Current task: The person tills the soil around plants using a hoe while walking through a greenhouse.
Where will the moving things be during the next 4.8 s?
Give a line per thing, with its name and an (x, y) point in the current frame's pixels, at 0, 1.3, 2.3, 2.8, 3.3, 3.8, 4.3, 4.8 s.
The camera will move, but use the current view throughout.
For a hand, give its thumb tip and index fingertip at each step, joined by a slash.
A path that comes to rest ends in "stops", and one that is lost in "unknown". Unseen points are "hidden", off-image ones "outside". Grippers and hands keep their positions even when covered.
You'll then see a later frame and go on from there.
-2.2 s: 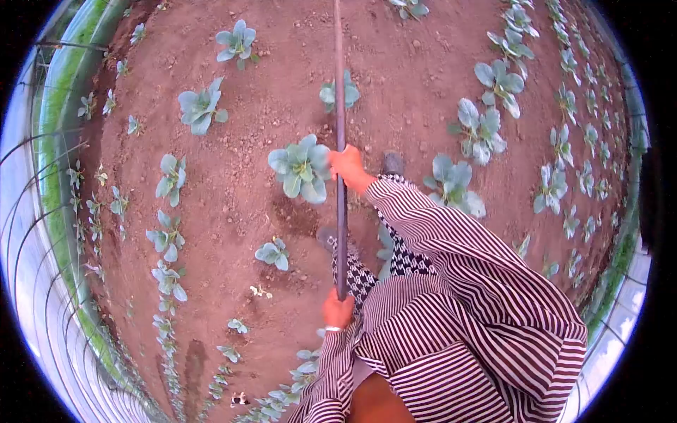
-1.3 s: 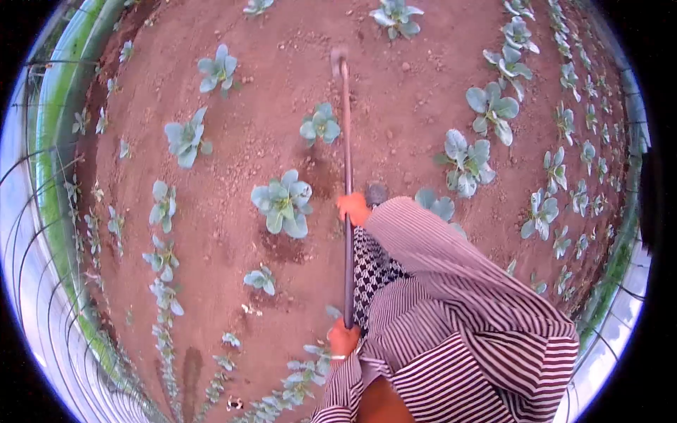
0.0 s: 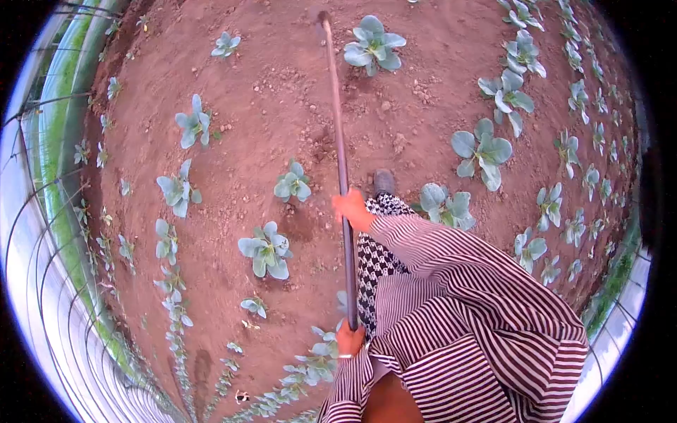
long-handled hoe: (343, 169) (426, 92) (419, 46) outside (444, 59) (438, 47) outside (456, 5)
left hand: (362, 327)/(353, 322) (451, 252)/(435, 247) (424, 212)/(410, 208) (497, 61)/(490, 61) (526, 171)/(516, 171) (500, 184)/(490, 184) (476, 130)/(465, 127) (512, 75)/(502, 78)
right hand: (334, 199)/(338, 204) (417, 116)/(420, 121) (410, 62)/(414, 66) outside (444, 95)/(449, 96) (437, 70)/(442, 71) (430, 10)/(438, 14) (451, 23)/(454, 27)

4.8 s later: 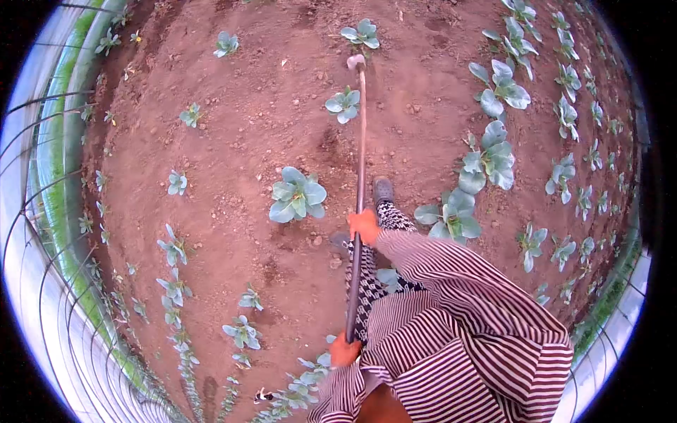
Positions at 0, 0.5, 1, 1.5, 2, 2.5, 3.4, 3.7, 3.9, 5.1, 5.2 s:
long-handled hoe: (361, 190) (349, 147) (363, 160) (407, 35) (416, 60) (413, 67) (442, 3) outside outside outside outside
left hand: (357, 340)/(351, 334) (364, 304)/(356, 299) (344, 328)/(333, 325) (446, 176)/(436, 176) (438, 229)/(423, 228) (445, 212)/(425, 216) (497, 79)/(484, 79) (476, 49)/(466, 51) (483, 48)/(471, 49) outside outside
right hand: (351, 217)/(353, 223) (341, 172)/(344, 178) (344, 195)/(349, 199) (397, 54)/(402, 59) (408, 76)/(411, 81) (399, 93)/(404, 99) (437, 15)/(440, 17) outside outside/(432, 2) outside outside

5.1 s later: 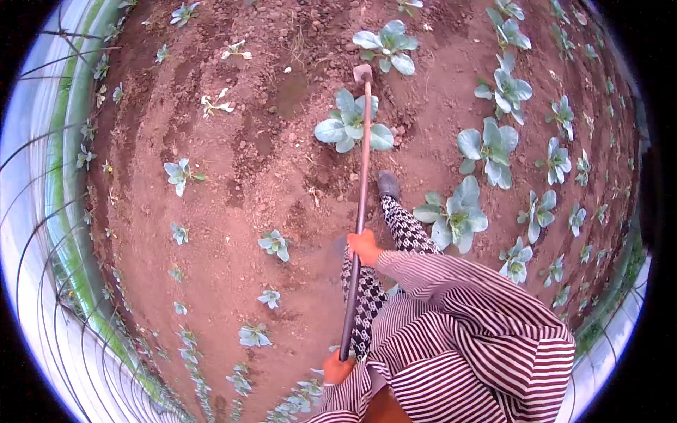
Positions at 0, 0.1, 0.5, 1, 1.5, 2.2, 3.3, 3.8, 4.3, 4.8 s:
long-handled hoe: (362, 208) (362, 206) (360, 175) (346, 173) (411, 49) (420, 31) (433, 67) outside outside outside
left hand: (352, 358)/(347, 353) (352, 358)/(345, 353) (366, 322)/(360, 320) (337, 336)/(331, 334) (450, 188)/(442, 191) (473, 172)/(463, 173) (485, 225)/(467, 224) (494, 53)/(488, 55) (529, 69)/(521, 71) (509, 33)/(503, 36)
right hand: (349, 236)/(352, 241) (346, 236)/(351, 241) (350, 196)/(355, 201) (330, 209)/(333, 212) (401, 72)/(405, 78) (415, 45)/(418, 52) (426, 88)/(430, 91) outside (457, 9)/(461, 10) outside

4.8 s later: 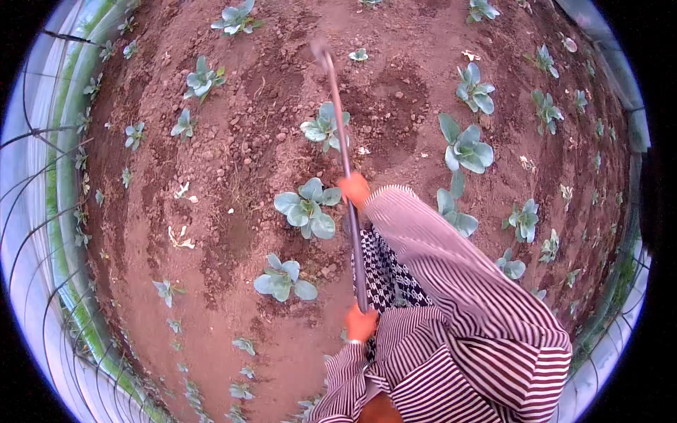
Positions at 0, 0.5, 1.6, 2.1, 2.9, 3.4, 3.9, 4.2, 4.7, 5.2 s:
long-handled hoe: (347, 166) (348, 167) (388, 32) (392, 76) outside outside outside outside outside outside
left hand: (374, 311)/(368, 309) (343, 337)/(336, 334) (436, 172)/(427, 175) (425, 225)/(415, 225) (495, 35)/(488, 39) (468, 6)/(464, 9) (481, 18)/(474, 22) outside outside outside
right hand: (342, 181)/(344, 189) (333, 201)/(339, 205) (385, 51)/(389, 53) (383, 98)/(386, 100) (420, 7)/(422, 8) outside outside outside outside outside

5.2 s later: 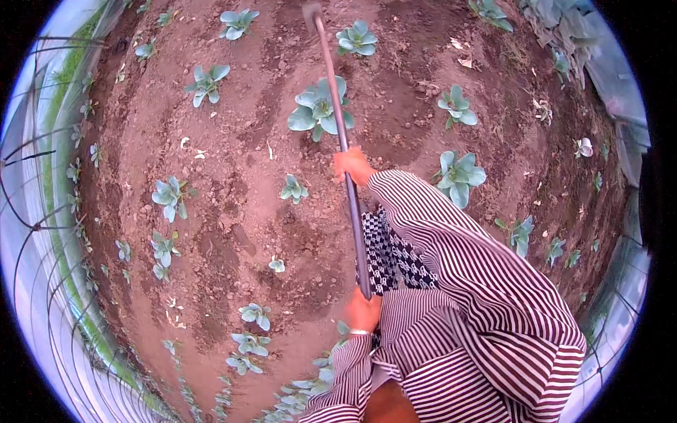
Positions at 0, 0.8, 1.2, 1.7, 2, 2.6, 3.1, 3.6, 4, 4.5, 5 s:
long-handled hoe: (344, 140) (369, 33) (407, 85) (403, 8) (406, 63) outside outside outside outside outside outside
left hand: (376, 297)/(364, 293) (404, 206)/(396, 206) (460, 232)/(450, 233) (459, 145)/(451, 146) (461, 200)/(447, 199) (444, 94)/(434, 95) (504, 68)/(495, 70) (486, 50)/(479, 54) (482, 73)/(473, 75) outside outside
right hand: (336, 156)/(339, 162) (360, 45)/(363, 49) (401, 113)/(402, 118) (394, 21)/(398, 24) (399, 86)/(403, 90) outside (429, 10)/(433, 11) outside outside outside outside

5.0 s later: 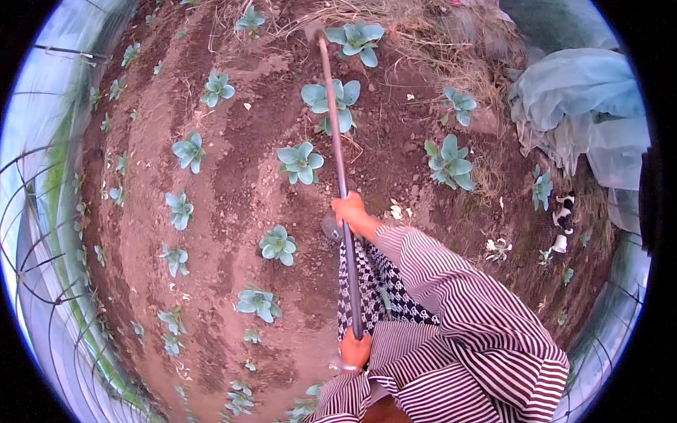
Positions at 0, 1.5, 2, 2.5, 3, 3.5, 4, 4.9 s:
long-handled hoe: (342, 178) (404, 93) (416, 31) (416, 82) (411, 69) (410, 26) (412, 66) (422, 86)
left hand: (365, 335)/(359, 333) (427, 239)/(417, 234) (443, 174)/(433, 171) (434, 241)/(420, 238) (472, 191)/(463, 195) (445, 165)/(435, 163) (433, 228)/(422, 225) (422, 251)/(408, 245)
right hand: (334, 203)/(338, 208) (391, 117)/(394, 121) (409, 39)/(414, 42) (405, 104)/(411, 106) (404, 91)/(408, 95) (403, 36)/(408, 39) (404, 88)/(409, 90) (408, 106)/(414, 110)

